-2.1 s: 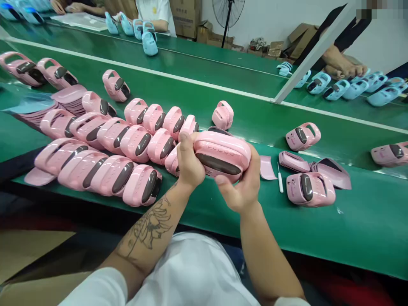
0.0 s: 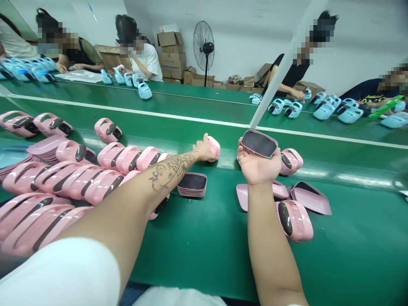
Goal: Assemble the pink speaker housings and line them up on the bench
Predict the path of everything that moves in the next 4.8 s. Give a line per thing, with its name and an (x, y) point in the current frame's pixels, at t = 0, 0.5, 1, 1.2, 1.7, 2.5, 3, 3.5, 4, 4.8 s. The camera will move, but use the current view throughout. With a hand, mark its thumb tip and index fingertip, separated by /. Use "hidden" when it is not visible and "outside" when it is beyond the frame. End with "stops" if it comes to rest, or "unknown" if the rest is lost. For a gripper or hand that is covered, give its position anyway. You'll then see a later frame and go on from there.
pink speaker housing with handle: (212, 149) (183, 170) (157, 259) (151, 263) (156, 273) (156, 276) (159, 268) (162, 260) (162, 261) (160, 274)
pink cover panel with black lining: (259, 143) (197, 167) outside outside (139, 296) (149, 289) (152, 281) (150, 275) (151, 276) (156, 288)
left hand: (219, 160)/(207, 137) (173, 140)/(191, 162) (149, 263)/(171, 259) (149, 260)/(163, 276) (155, 281)/(173, 246) (158, 295)/(175, 243) (161, 282)/(175, 249) (168, 265)/(180, 242) (169, 264)/(178, 245) (168, 283)/(173, 246)
right hand: (277, 145)/(256, 136) (264, 147)/(228, 137) (184, 290)/(194, 213) (187, 289)/(196, 226) outside/(170, 252) outside/(164, 260) (164, 304)/(164, 253) (163, 300)/(170, 245) outside/(168, 247) outside/(158, 271)

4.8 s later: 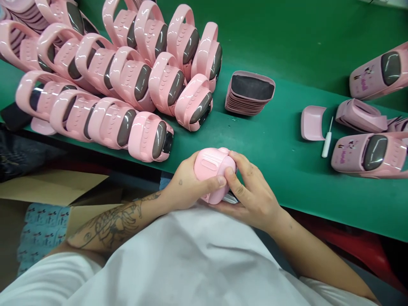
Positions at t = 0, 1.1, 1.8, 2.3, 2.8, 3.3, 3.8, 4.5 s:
pink speaker housing with handle: (213, 173) (233, 148) (235, 157) (227, 159) (225, 168) (224, 173) (229, 170) (219, 171)
pink cover panel with black lining: (222, 182) (228, 159) (221, 174) (209, 172) (215, 179) (215, 184) (218, 180) (209, 183)
left hand: (230, 180)/(220, 154) (226, 164)/(217, 127) (234, 175)/(225, 134) (224, 176)/(221, 133) (223, 185)/(232, 155) (218, 191)/(236, 164) (223, 198)/(232, 149) (197, 150)/(221, 148)
right hand: (212, 200)/(226, 168) (254, 154)/(241, 135) (245, 178)/(241, 145) (234, 177)/(267, 134) (223, 186)/(230, 159) (219, 189)/(226, 169) (224, 195)/(240, 164) (209, 186)/(225, 155)

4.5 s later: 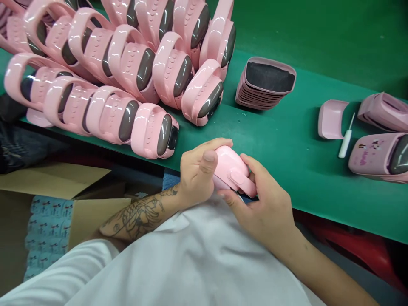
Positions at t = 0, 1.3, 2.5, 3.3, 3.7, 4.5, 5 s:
pink speaker housing with handle: (232, 171) (221, 159) (228, 157) (235, 165) (236, 165) (240, 170) (234, 166)
pink cover panel with black lining: (221, 184) hidden (217, 167) (222, 174) hidden hidden hidden
left hand: (210, 147)/(234, 145) (217, 149)/(221, 137) (219, 175)/(231, 147) (225, 184)/(228, 158) (226, 185)/(233, 167) (259, 165)/(256, 161) (237, 147)/(250, 151)
right hand: (220, 187)/(237, 153) (210, 177)/(224, 146) (218, 169)/(235, 141) (221, 177)/(239, 160) (223, 179)/(242, 174) (233, 191)/(236, 172) (232, 185)/(247, 156)

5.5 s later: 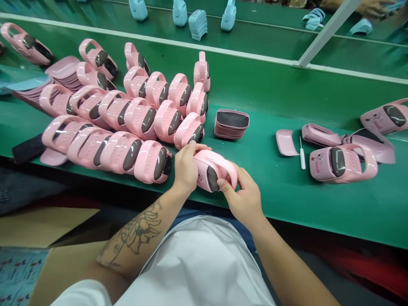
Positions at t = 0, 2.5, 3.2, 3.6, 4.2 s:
pink speaker housing with handle: (214, 171) (350, 207) stops
pink speaker housing with handle: (202, 70) (202, 70) (220, 70) (223, 77) (227, 175)
pink cover panel with black lining: (202, 175) (326, 207) stops
pink cover panel with black lining: (233, 119) (231, 115) (280, 109) (291, 113) (283, 154)
left hand: (193, 138)/(206, 148) (220, 122)/(231, 108) (236, 83)/(234, 42) (239, 54)/(235, 51) (212, 129)/(242, 165)
right hand: (218, 178)/(222, 164) (380, 193)/(378, 184) (317, 96)/(277, 89) (329, 104)/(286, 96) (360, 155)/(284, 121)

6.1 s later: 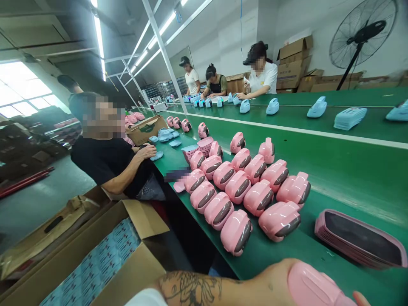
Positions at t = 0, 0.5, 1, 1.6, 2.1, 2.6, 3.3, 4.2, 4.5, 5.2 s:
pink speaker housing with handle: hidden hidden outside outside outside (327, 296) (322, 302) outside outside outside

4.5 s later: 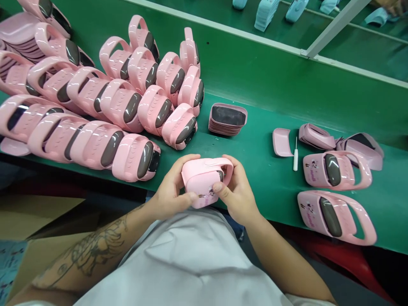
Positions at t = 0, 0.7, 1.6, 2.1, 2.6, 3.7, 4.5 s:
pink speaker housing with handle: (206, 179) (206, 180) (210, 180) (220, 161) (220, 184) (253, 180) (239, 176)
pink cover panel with black lining: (204, 189) (201, 193) (203, 191) (212, 171) (227, 197) (251, 195) (235, 192)
left hand: (202, 195)/(198, 157) (203, 209)/(202, 161) (215, 210)/(207, 162) (196, 151)/(211, 148) (219, 210)/(225, 165) (237, 197)/(243, 165) (207, 152)/(233, 160)
right hand: (213, 186)/(222, 158) (204, 197)/(217, 170) (205, 192)/(221, 176) (220, 186)/(224, 161) (216, 205)/(223, 164) unknown

